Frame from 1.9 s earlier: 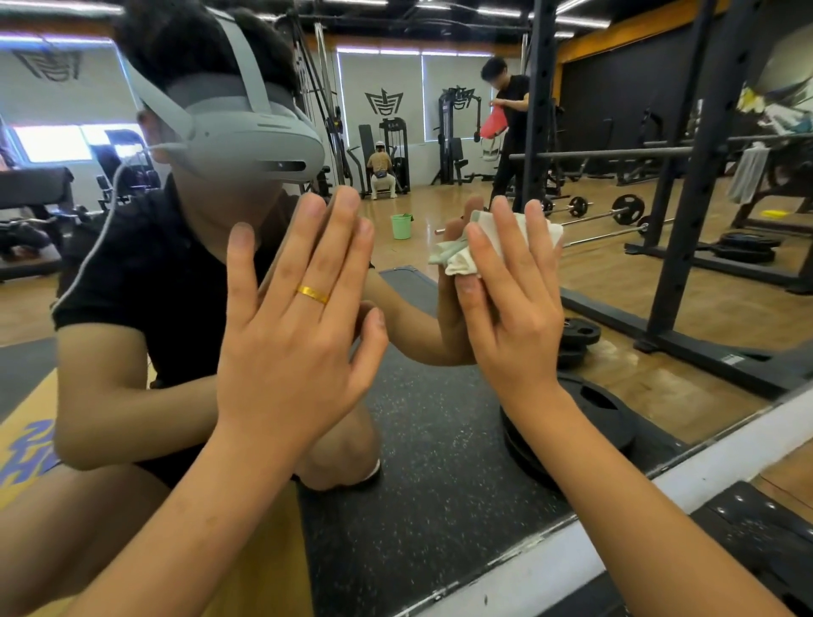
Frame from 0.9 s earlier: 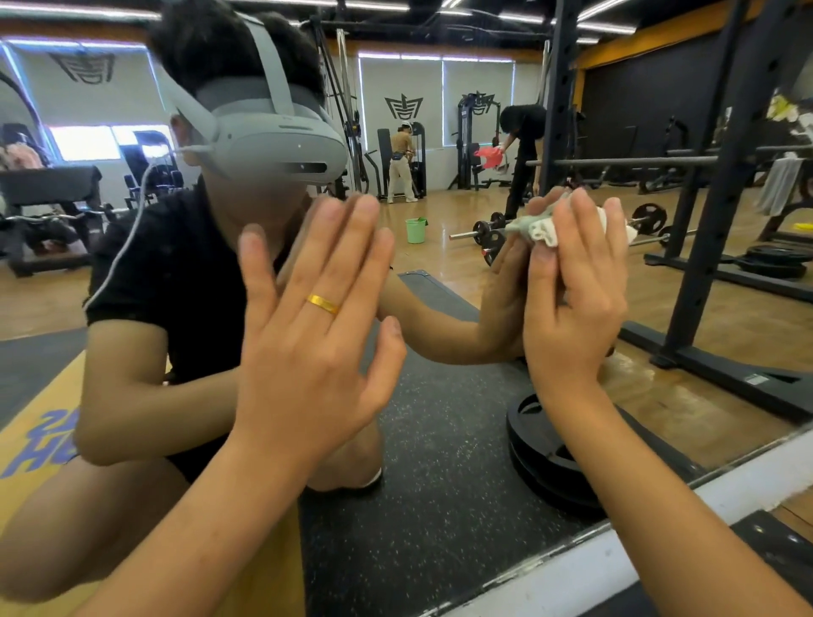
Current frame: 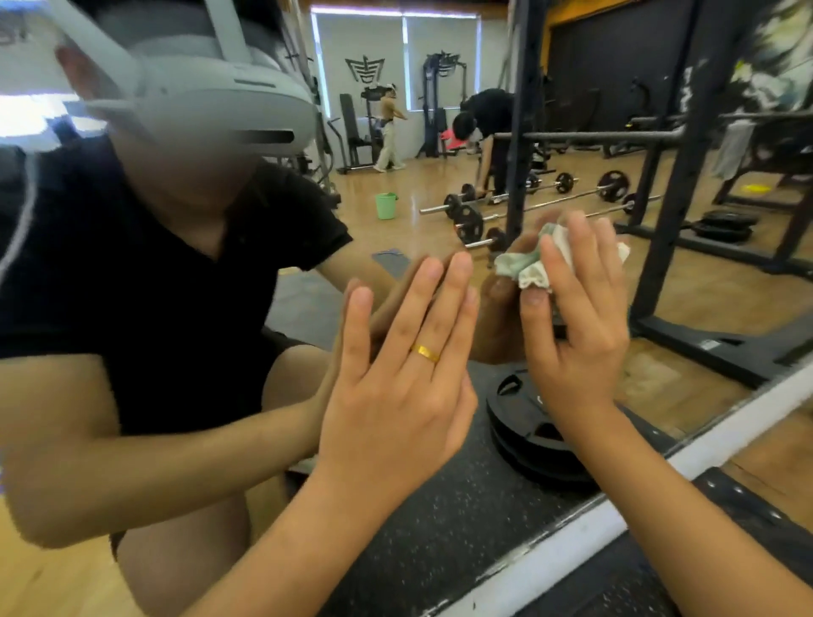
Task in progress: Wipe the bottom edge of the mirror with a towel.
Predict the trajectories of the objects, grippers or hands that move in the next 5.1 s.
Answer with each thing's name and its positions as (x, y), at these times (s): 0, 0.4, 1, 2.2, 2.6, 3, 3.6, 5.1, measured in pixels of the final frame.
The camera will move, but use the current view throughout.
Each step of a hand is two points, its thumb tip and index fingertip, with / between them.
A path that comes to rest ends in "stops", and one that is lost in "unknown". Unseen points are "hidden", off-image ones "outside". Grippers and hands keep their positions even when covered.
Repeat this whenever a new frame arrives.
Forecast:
small white towel: (567, 256) (566, 260) (646, 231) (665, 226) (674, 230) (684, 226) (748, 208) (757, 231)
left hand: (453, 358)/(459, 277) (449, 353)/(452, 273) (445, 339)/(439, 275) (461, 326)/(460, 276) (459, 326)/(457, 278) (456, 329)/(472, 274) (637, 301)/(646, 247) (632, 301)/(646, 248)
right hand: (534, 283)/(550, 237) (535, 285)/(541, 241) (610, 262)/(616, 222) (641, 252)/(669, 206) (646, 256)/(664, 217) (663, 245)/(678, 209) (730, 222)/(743, 190) (762, 238)/(772, 212)

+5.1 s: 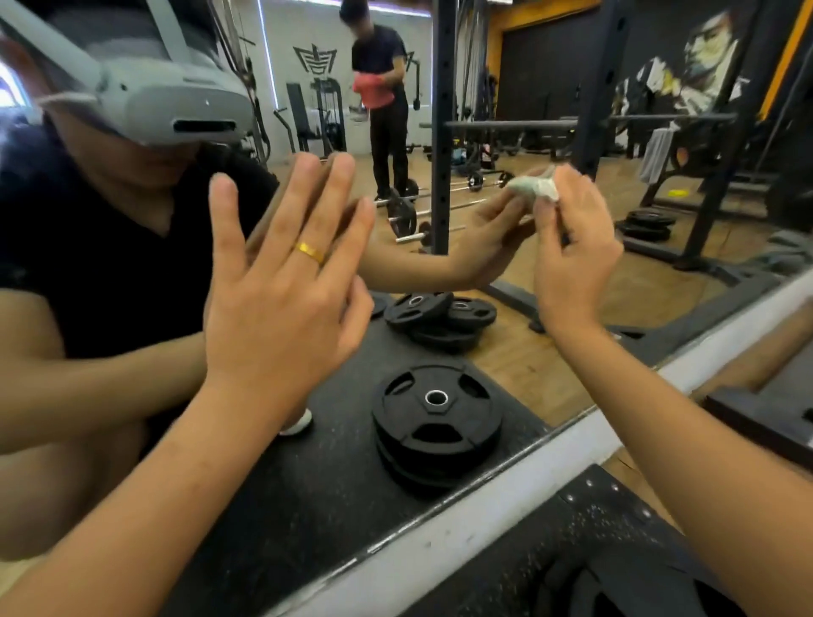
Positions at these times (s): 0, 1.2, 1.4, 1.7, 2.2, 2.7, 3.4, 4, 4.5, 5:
small white towel: (546, 190) (604, 172) (670, 153) (657, 166) (672, 162) (668, 159) (704, 151) (683, 171) (718, 174) (734, 193)
left hand: (346, 266)/(352, 193) (546, 238)/(564, 184) (544, 236)/(556, 184) (536, 245)/(551, 199) (532, 238)/(551, 195) (536, 235)/(556, 191) (532, 236)/(550, 193) (673, 213)/(684, 183) (656, 194)/(666, 160) (663, 191)/(671, 159)
right hand: (547, 196)/(563, 167) (591, 189)/(609, 150) (657, 166)/(676, 137) (637, 189)/(654, 152) (648, 180)/(664, 155) (646, 173)/(661, 150) (698, 157)/(712, 136) (669, 185)/(682, 158) (714, 179)/(726, 168) (745, 188)/(734, 189)

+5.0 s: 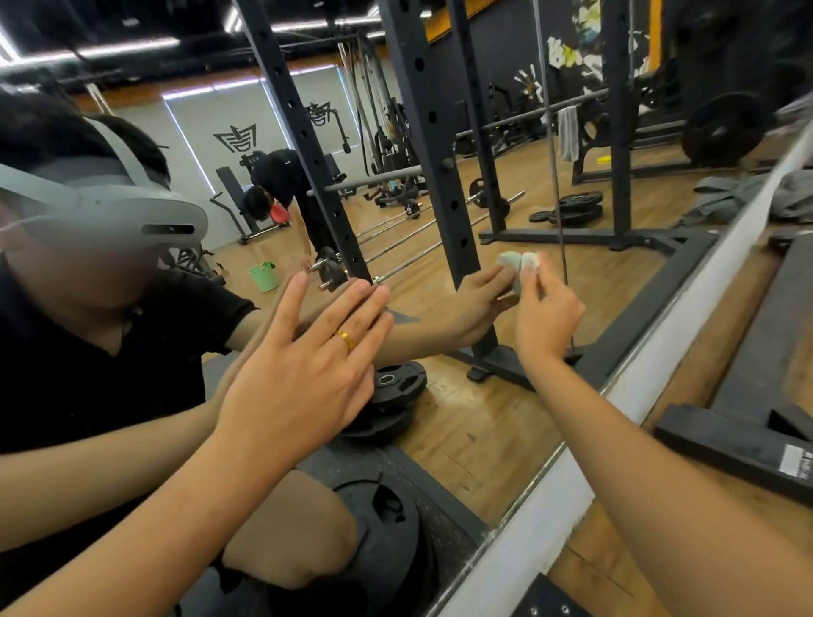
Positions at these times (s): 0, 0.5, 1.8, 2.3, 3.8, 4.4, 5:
small white towel: (528, 265) (527, 293) (499, 359) (499, 358) (431, 451) (424, 454) (410, 461)
left hand: (368, 352)/(376, 297) (366, 353)/(374, 296) (368, 357)/(378, 298) (370, 354)/(379, 298) (369, 359)/(379, 303) (286, 526)/(307, 455) (280, 526)/(304, 458)
right hand: (532, 260)/(531, 255) (529, 289)/(530, 282) (503, 358)/(507, 348) (502, 353)/(509, 345) (426, 446)/(444, 429) (421, 454)/(435, 435) (402, 462)/(421, 441)

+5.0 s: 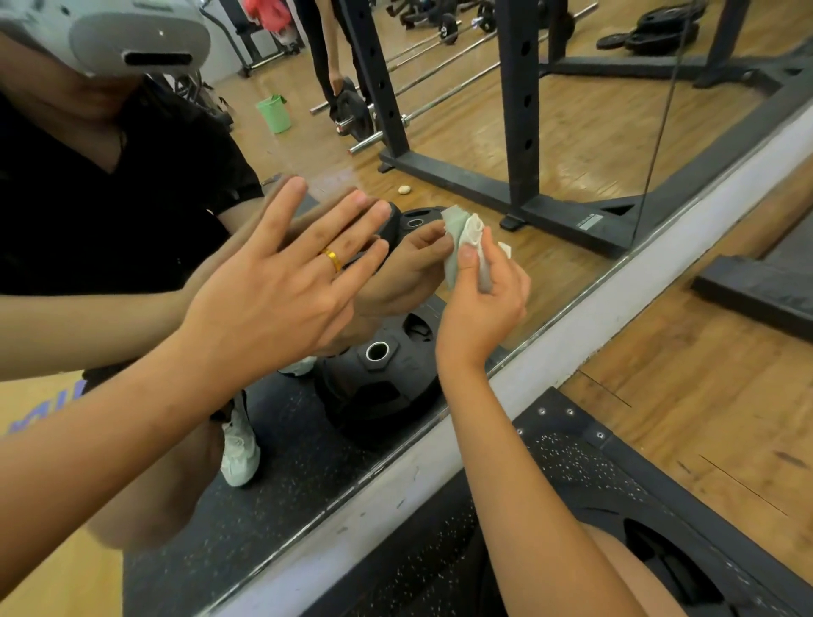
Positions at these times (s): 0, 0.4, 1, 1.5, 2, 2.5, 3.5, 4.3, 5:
small white towel: (474, 247) (476, 245) (438, 267) (440, 263) (186, 206) (281, 233) (352, 330) (224, 401) (178, 435)
left hand: (351, 281)/(373, 219) (356, 278)/(376, 219) (355, 280)/(376, 222) (162, 385)/(183, 313) (163, 382)/(179, 312) (163, 381)/(180, 313) (155, 398)/(176, 336) (104, 498)/(107, 450) (98, 502)/(96, 454)
right hand: (467, 246)/(487, 229) (473, 242)/(488, 228) (434, 263)/(441, 252) (438, 257)/(454, 245) (206, 225)/(209, 196) (295, 245)/(300, 222) (342, 334)/(373, 309) (215, 410)/(238, 377) (178, 440)/(192, 411)

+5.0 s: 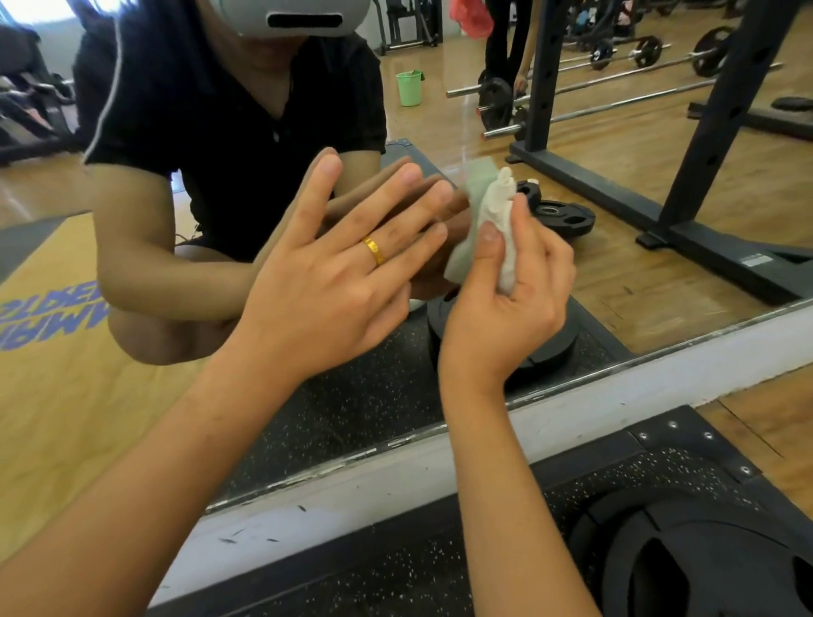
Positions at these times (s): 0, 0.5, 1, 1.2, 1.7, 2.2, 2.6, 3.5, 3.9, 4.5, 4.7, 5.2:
small white towel: (495, 224) (441, 181) (384, 147) (346, 161) (378, 256) (339, 283) (316, 296) (302, 306) (306, 291) (305, 293) (264, 307) (218, 325)
left hand: (400, 261)/(429, 206) (239, 289)/(242, 222) (242, 291)/(240, 227) (243, 289)/(242, 227) (241, 290)/(242, 230) (239, 289)/(241, 228) (237, 288)/(238, 229) (236, 286)/(236, 225) (205, 334)/(185, 265) (105, 359)/(42, 295) (104, 363)/(43, 307) (94, 363)/(37, 302)
right hand: (497, 228)/(524, 202) (445, 176)/(487, 145) (383, 148)/(401, 110) (361, 184)/(383, 143) (380, 268)/(405, 236) (339, 288)/(354, 262) (317, 299)/(335, 273) (301, 319)/(312, 296) (314, 302)/(323, 277) (311, 303)/(329, 276) (258, 309)/(284, 280) (217, 330)/(232, 302)

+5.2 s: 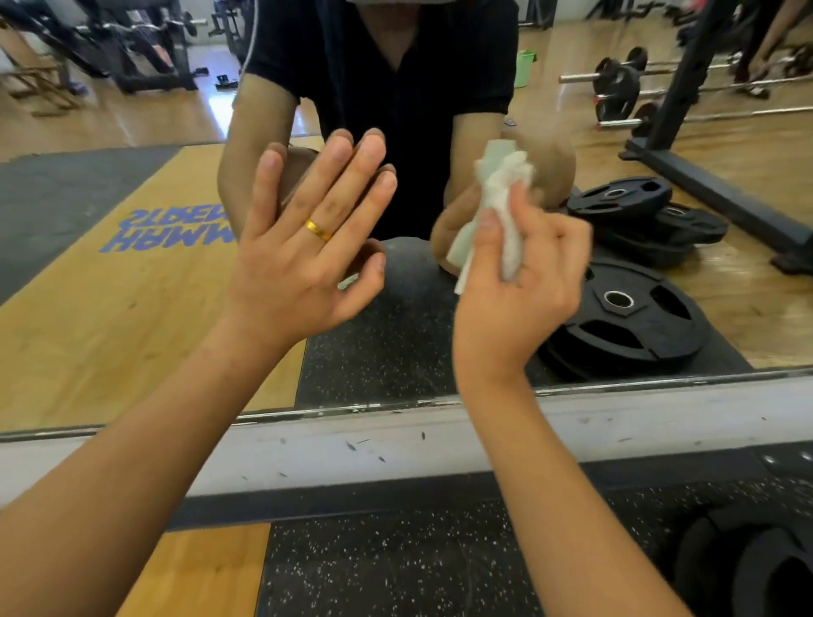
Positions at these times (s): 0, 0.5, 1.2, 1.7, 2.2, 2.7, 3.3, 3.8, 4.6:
small white towel: (500, 212) (427, 225) (444, 233) (443, 251) (437, 236) (399, 237) (335, 231) (280, 244) (216, 239)
left hand: (365, 231)/(366, 153) (367, 231)/(364, 154) (364, 220)/(372, 180) (429, 237)/(399, 219) (445, 252)/(422, 221) (395, 259)/(379, 231) (333, 245)/(304, 216) (279, 253)/(249, 226) (218, 258)/(181, 236)
right hand: (500, 216)/(524, 191) (431, 238)/(445, 213) (443, 241)/(465, 208) (508, 257)/(476, 213) (504, 214)/(477, 169) (497, 213)/(478, 163) (494, 211)/(473, 168) (493, 211)/(472, 167) (359, 255)/(301, 219)

